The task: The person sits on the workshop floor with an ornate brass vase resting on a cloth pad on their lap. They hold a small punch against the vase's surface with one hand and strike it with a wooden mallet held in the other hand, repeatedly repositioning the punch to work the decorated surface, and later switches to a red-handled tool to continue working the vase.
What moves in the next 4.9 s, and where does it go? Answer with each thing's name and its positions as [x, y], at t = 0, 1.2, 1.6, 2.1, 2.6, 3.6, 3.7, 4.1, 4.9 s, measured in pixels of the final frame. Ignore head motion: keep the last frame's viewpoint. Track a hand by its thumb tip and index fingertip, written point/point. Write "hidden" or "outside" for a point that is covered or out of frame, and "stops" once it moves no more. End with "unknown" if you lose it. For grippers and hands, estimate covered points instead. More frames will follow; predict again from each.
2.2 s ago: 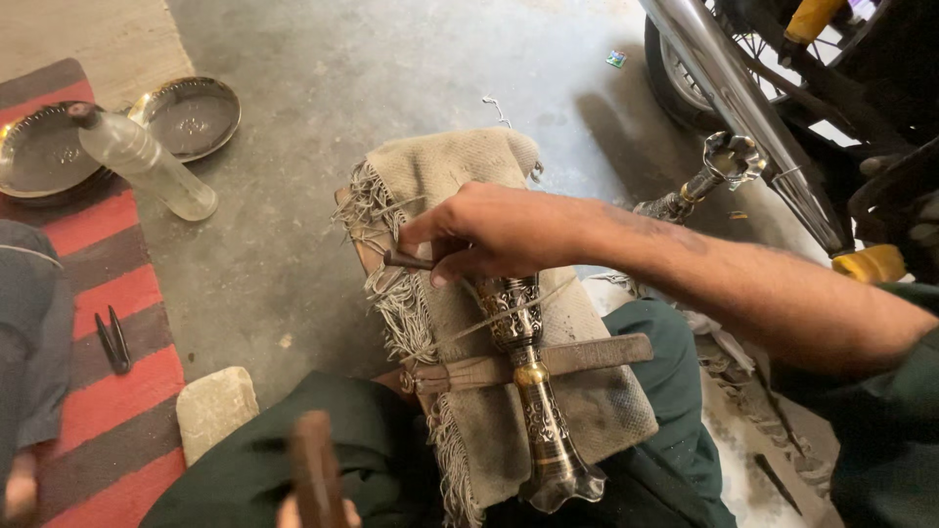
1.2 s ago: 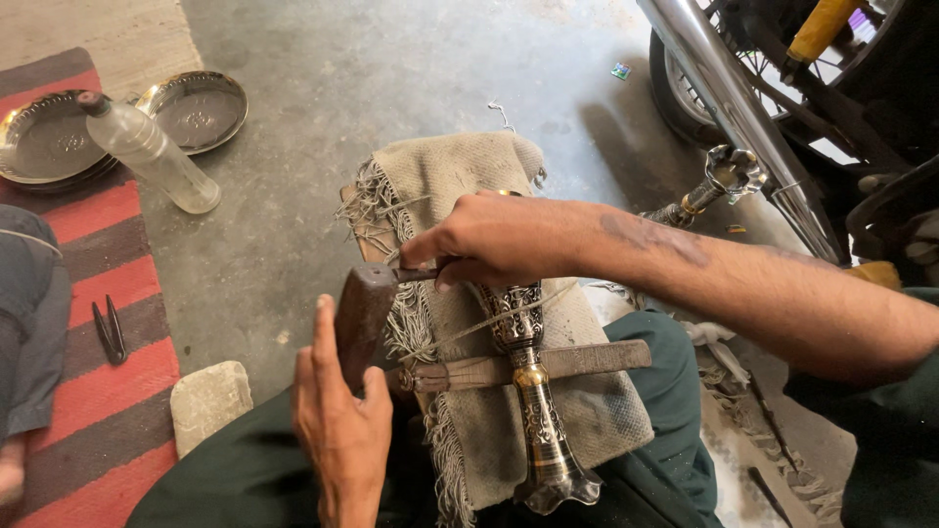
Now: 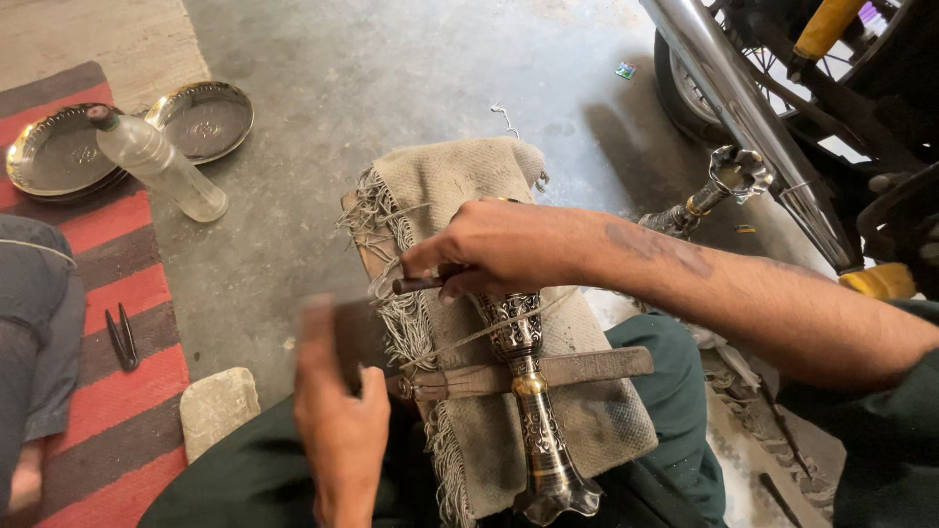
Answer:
wooden mallet: [352, 352] [348, 348] [346, 337] [311, 348] [325, 334] [315, 332] [322, 329] [315, 326] [300, 322]
left hand: [369, 365]/[316, 301] [364, 375]/[319, 294] [351, 372]/[312, 288] [332, 365]/[266, 294] [315, 359]/[300, 270] [310, 349]/[284, 262] [296, 356]/[311, 265] [279, 355]/[308, 263] [249, 359]/[302, 261]
right hand: [441, 303]/[412, 285] [448, 308]/[438, 290] [448, 311]/[434, 289] [441, 303]/[416, 279] [445, 303]/[429, 283] [439, 299]/[415, 276] [443, 298]/[416, 279] [442, 299]/[419, 282] [435, 306]/[412, 290]

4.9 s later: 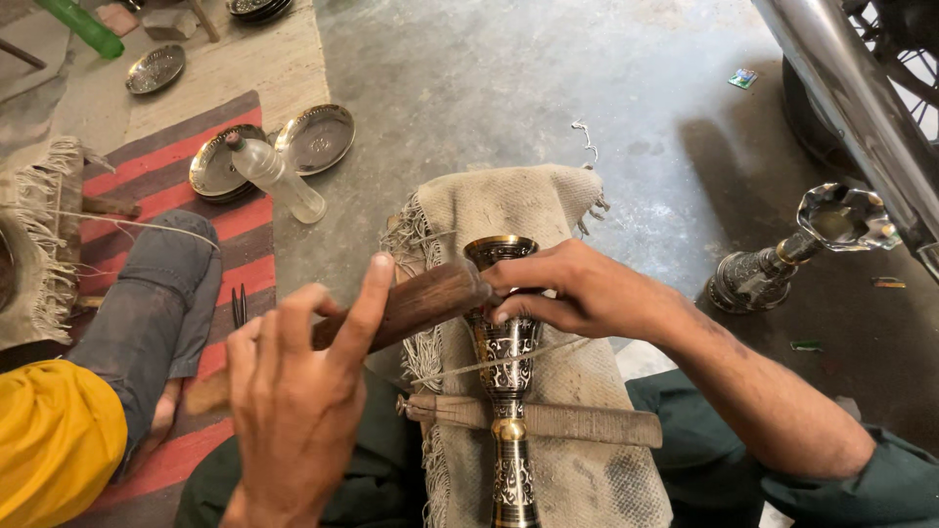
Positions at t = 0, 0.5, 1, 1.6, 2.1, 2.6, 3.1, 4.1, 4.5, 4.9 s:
wooden mallet: [374, 320] [367, 322] [357, 325] [342, 328] [377, 322] [353, 310] [443, 480] [443, 480] [502, 487] [429, 385]
small metal punch: hidden [484, 302] [488, 307] hidden hidden hidden [646, 290] [680, 225] [529, 254] [529, 264]
ornate engraved brass vase: [508, 412] [508, 412] [508, 412] [508, 412] [508, 412] [508, 412] [508, 412] [532, 386] [545, 401] [545, 401]
left hand: [337, 344]/[378, 267] [367, 347]/[352, 257] [316, 338]/[373, 268] [316, 332]/[382, 266] [351, 356]/[382, 256] [327, 323]/[399, 257] [411, 475]/[392, 442] [628, 482]/[619, 470] [512, 479]/[494, 444] [473, 405]/[445, 360]
right hand: [502, 319]/[483, 300] [495, 330]/[479, 309] [494, 334]/[478, 311] [494, 338]/[478, 324] [496, 339]/[482, 320] [494, 337]/[482, 330] [636, 287]/[642, 275] [657, 222]/[663, 202] [545, 284]/[548, 262] [545, 289]/[546, 266]

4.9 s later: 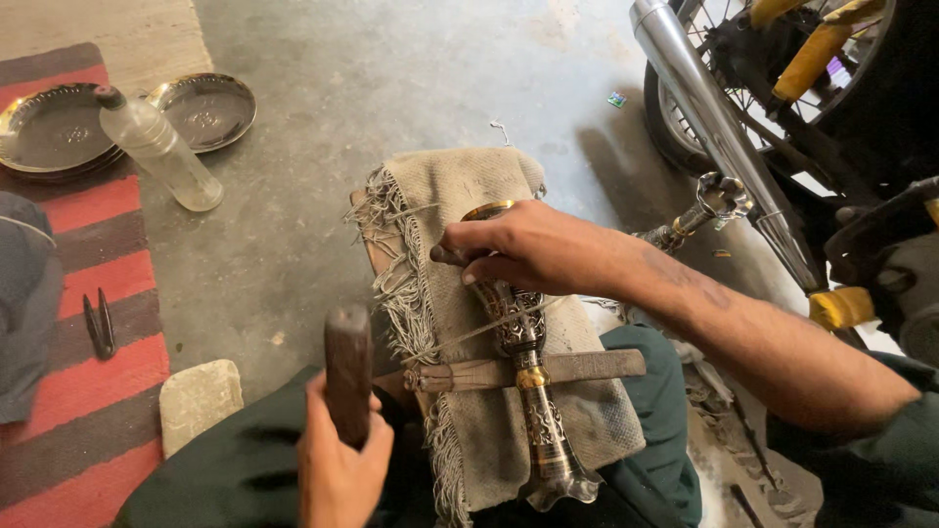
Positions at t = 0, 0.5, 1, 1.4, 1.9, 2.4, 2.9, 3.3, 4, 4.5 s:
wooden mallet: [349, 389] [361, 317] [351, 315] [348, 315] [350, 310] [300, 327] [322, 317] [319, 315] [295, 330] [304, 321]
small metal punch: [448, 257] [448, 267] [436, 270] [435, 272] [438, 273] [433, 279] [426, 275] [428, 278] [413, 282] [409, 282]
left hand: [380, 410]/[347, 365] [361, 358]/[328, 271] [349, 350]/[306, 269] [343, 343]/[307, 268] [334, 341]/[306, 263] [325, 345]/[285, 265] [301, 345]/[296, 262] [296, 360]/[294, 262] [267, 344]/[278, 257] [264, 349]/[259, 249]
right hand: [464, 280]/[464, 258] [464, 287]/[451, 264] [455, 292]/[438, 268] [450, 294]/[439, 271] [447, 297]/[449, 275] [446, 302]/[440, 281] [438, 306]/[432, 281] [435, 307]/[421, 282] [428, 310]/[407, 286] [424, 312]/[408, 292]

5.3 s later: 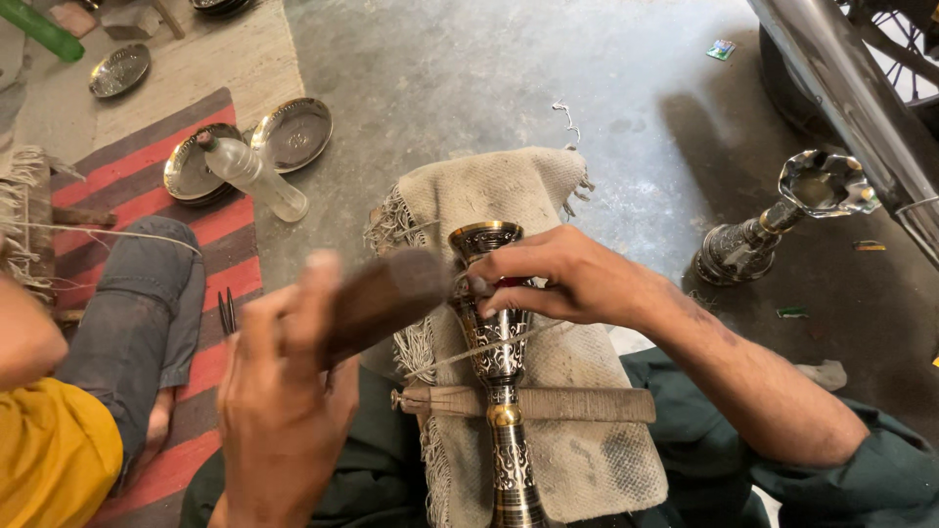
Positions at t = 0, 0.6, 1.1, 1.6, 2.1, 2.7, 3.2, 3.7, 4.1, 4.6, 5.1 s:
wooden mallet: [352, 320] [356, 323] [341, 321] [345, 318] [334, 416] [434, 476] [434, 476] [434, 476] [498, 474] [434, 388] [417, 336]
small metal punch: [477, 286] [487, 283] [521, 314] [561, 348] [605, 388] hidden hidden [593, 210] [522, 233] [527, 239] [516, 250]
ornate engraved brass vase: [502, 400] [502, 400] [502, 400] [502, 400] [502, 400] [507, 365] [504, 374] [528, 371] [553, 379] stops
left hand: [339, 345]/[336, 263] [317, 338]/[355, 260] [316, 330]/[359, 256] [316, 331]/[353, 251] [329, 442]/[327, 373] [571, 488]/[566, 439] [561, 445]/[546, 450] [635, 456]/[625, 456] [493, 473]/[470, 432] [489, 400]/[459, 367] [464, 351]/[417, 300]
right hand: [490, 311]/[476, 293] [494, 309]/[475, 286] [492, 313]/[475, 293] [487, 316]/[472, 300] [617, 378]/[619, 365] [623, 485]/[624, 463] [609, 476]/[602, 447] [593, 242]/[591, 230] [544, 268]/[541, 243] [545, 266]/[528, 242] [537, 272]/[517, 250]

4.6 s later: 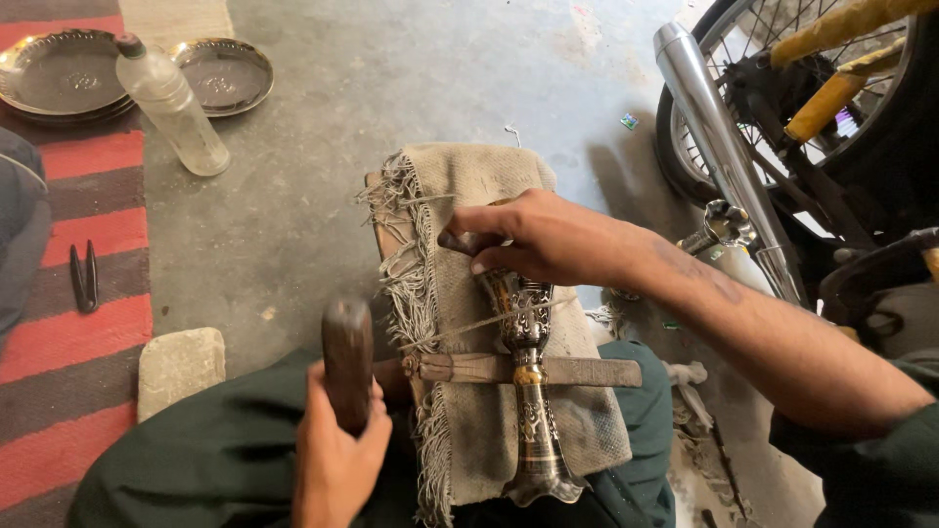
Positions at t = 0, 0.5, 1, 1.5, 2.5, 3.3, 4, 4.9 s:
wooden mallet: [348, 381] [348, 320] [335, 303] [361, 301] [348, 297] [330, 293] [312, 295] [285, 294]
small metal punch: [459, 242] [447, 251] [441, 258] [438, 260] [421, 261] [413, 262] [408, 263] [402, 259]
left hand: [377, 405]/[349, 369] [366, 350]/[322, 288] [353, 340]/[313, 259] [344, 340]/[316, 259] [320, 335]/[283, 251] [289, 332]/[266, 241] [267, 336]/[268, 241] [249, 323]/[266, 227]
right hand: [473, 271]/[459, 246] [464, 275]/[447, 251] [456, 275]/[443, 254] [452, 282]/[438, 257] [437, 282]/[424, 260] [422, 287]/[404, 260] [413, 292]/[395, 265] [413, 287]/[394, 260]

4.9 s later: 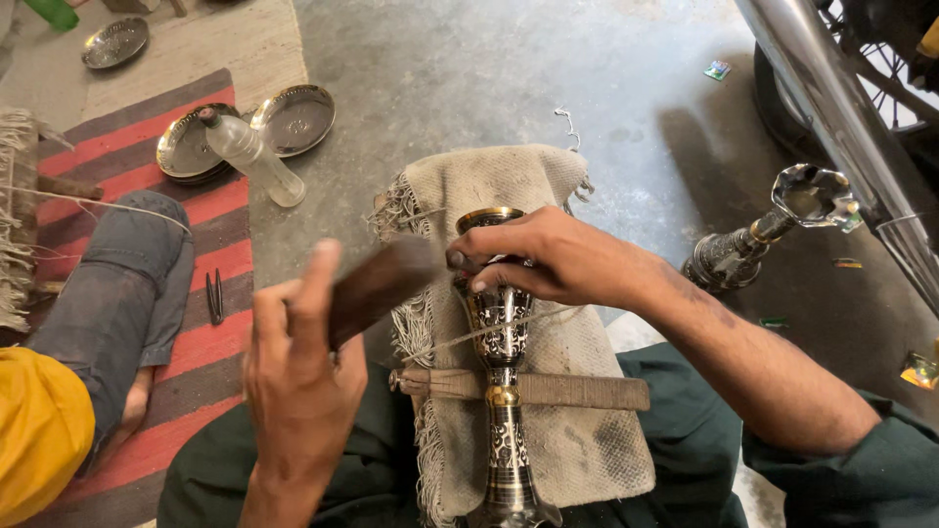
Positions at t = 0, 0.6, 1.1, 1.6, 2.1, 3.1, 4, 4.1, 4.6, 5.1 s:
wooden mallet: [352, 308] [350, 303] [349, 293] [346, 300] [334, 303] [329, 298] [365, 294] [351, 287] [371, 477] [418, 437]
small metal punch: [462, 264] [459, 269] [462, 273] [471, 278] [469, 282] hidden hidden hidden [646, 265] [619, 270]
ornate engraved brass vase: [502, 383] [502, 383] [502, 383] [502, 383] [502, 383] [502, 383] [502, 383] [502, 383] [502, 383] [494, 354]
left hand: [344, 331]/[337, 251] [333, 323]/[334, 243] [335, 325]/[323, 241] [305, 324]/[337, 246] [294, 326]/[334, 241] [304, 313]/[363, 235] [335, 286]/[414, 217] [332, 293]/[409, 213] [361, 474]/[363, 427] [549, 442]/[546, 432]
right hand: [474, 290]/[455, 266] [475, 293]/[452, 269] [473, 299]/[453, 277] [477, 305]/[455, 277] [477, 306]/[456, 277] [484, 304]/[475, 289] [492, 310]/[476, 284] [487, 312]/[475, 283] [626, 267]/[638, 253] [590, 248]/[594, 231]

